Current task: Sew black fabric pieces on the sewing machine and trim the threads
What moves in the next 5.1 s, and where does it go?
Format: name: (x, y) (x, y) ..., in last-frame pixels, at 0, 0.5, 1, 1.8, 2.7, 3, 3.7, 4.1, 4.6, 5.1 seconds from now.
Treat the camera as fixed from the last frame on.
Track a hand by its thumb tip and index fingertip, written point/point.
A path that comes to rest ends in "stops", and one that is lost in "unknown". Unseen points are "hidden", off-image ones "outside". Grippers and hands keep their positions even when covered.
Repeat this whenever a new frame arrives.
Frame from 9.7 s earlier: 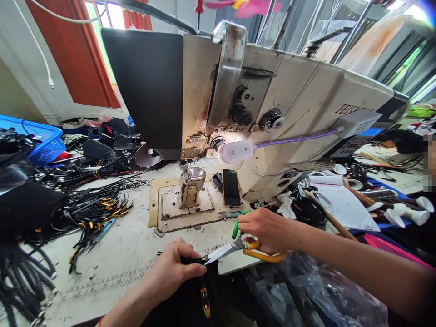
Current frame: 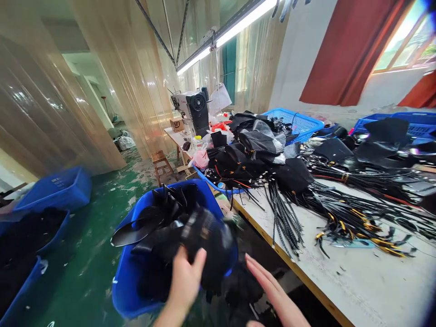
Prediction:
stack of black leather pieces: (208, 247) (222, 251) (247, 234) (198, 231) (184, 266) (187, 262) (187, 256) (187, 255) (190, 259) (190, 261)
left hand: (202, 249)/(197, 239) (184, 253)/(180, 262) (172, 231)/(175, 226) (156, 264)/(153, 253) (161, 272)/(162, 264) (166, 265)/(170, 257) (187, 239)/(186, 241) (185, 238)/(185, 240) (183, 245)/(186, 250) (177, 260)/(170, 264)
right hand: (252, 316)/(247, 266) (231, 260)/(229, 251) (228, 257)/(221, 266) (215, 225)/(213, 225) (205, 248)/(196, 233) (204, 251)/(192, 234) (192, 245)/(186, 248) (193, 244)/(188, 245) (196, 248)/(193, 251) (202, 249)/(187, 240)

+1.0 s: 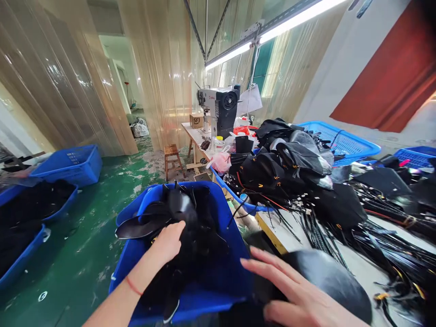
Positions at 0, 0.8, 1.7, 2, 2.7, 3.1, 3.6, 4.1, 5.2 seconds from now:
stack of black leather pieces: (307, 286) (224, 253) (195, 285) (197, 280) (200, 274) (201, 274) (204, 280) (203, 282) (200, 285)
left hand: (184, 239)/(188, 233) (160, 271)/(158, 256) (168, 287)/(169, 276) (174, 279)/(179, 269) (202, 253)/(200, 255) (201, 253)/(199, 254) (197, 260)/(200, 268) (188, 277)/(179, 279) (183, 281)/(194, 252)
right hand: (274, 310)/(263, 322) (249, 253)/(245, 252) (220, 269)/(211, 248) (217, 270)/(205, 246) (207, 262)/(199, 263) (209, 261)/(202, 261) (212, 268)/(207, 270) (218, 269)/(201, 254) (212, 279)/(203, 277)

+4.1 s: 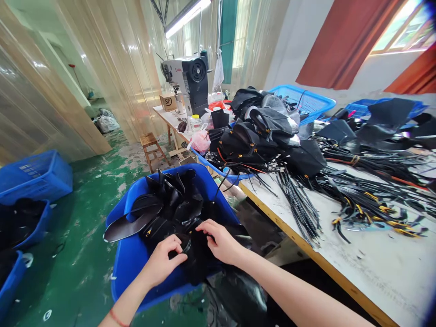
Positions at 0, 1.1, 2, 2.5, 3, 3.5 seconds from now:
stack of black leather pieces: (201, 254) (199, 258) (243, 254) (216, 274) (183, 265) (157, 255)
left hand: (186, 255)/(178, 260) (184, 259)/(189, 232) (222, 207)/(222, 202) (182, 238)/(181, 228) (187, 256)/(184, 253) unknown
right hand: (212, 240)/(195, 232) (209, 249)/(201, 250) (251, 257)/(241, 241) (229, 287)/(238, 290) (199, 267)/(178, 259) (173, 252)/(158, 235)

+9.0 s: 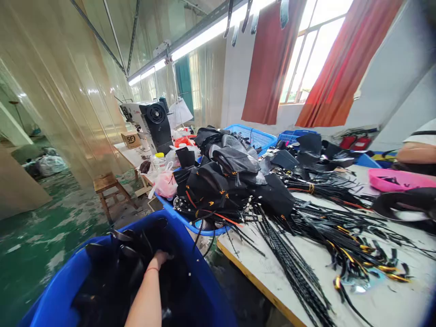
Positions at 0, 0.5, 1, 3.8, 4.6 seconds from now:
bundle of curved black leather pieces: hidden (120, 227) outside hidden hidden

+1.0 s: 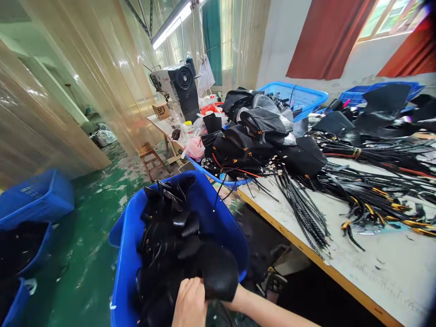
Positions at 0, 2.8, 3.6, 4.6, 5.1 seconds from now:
left hand: (198, 300)/(204, 296) outside unknown

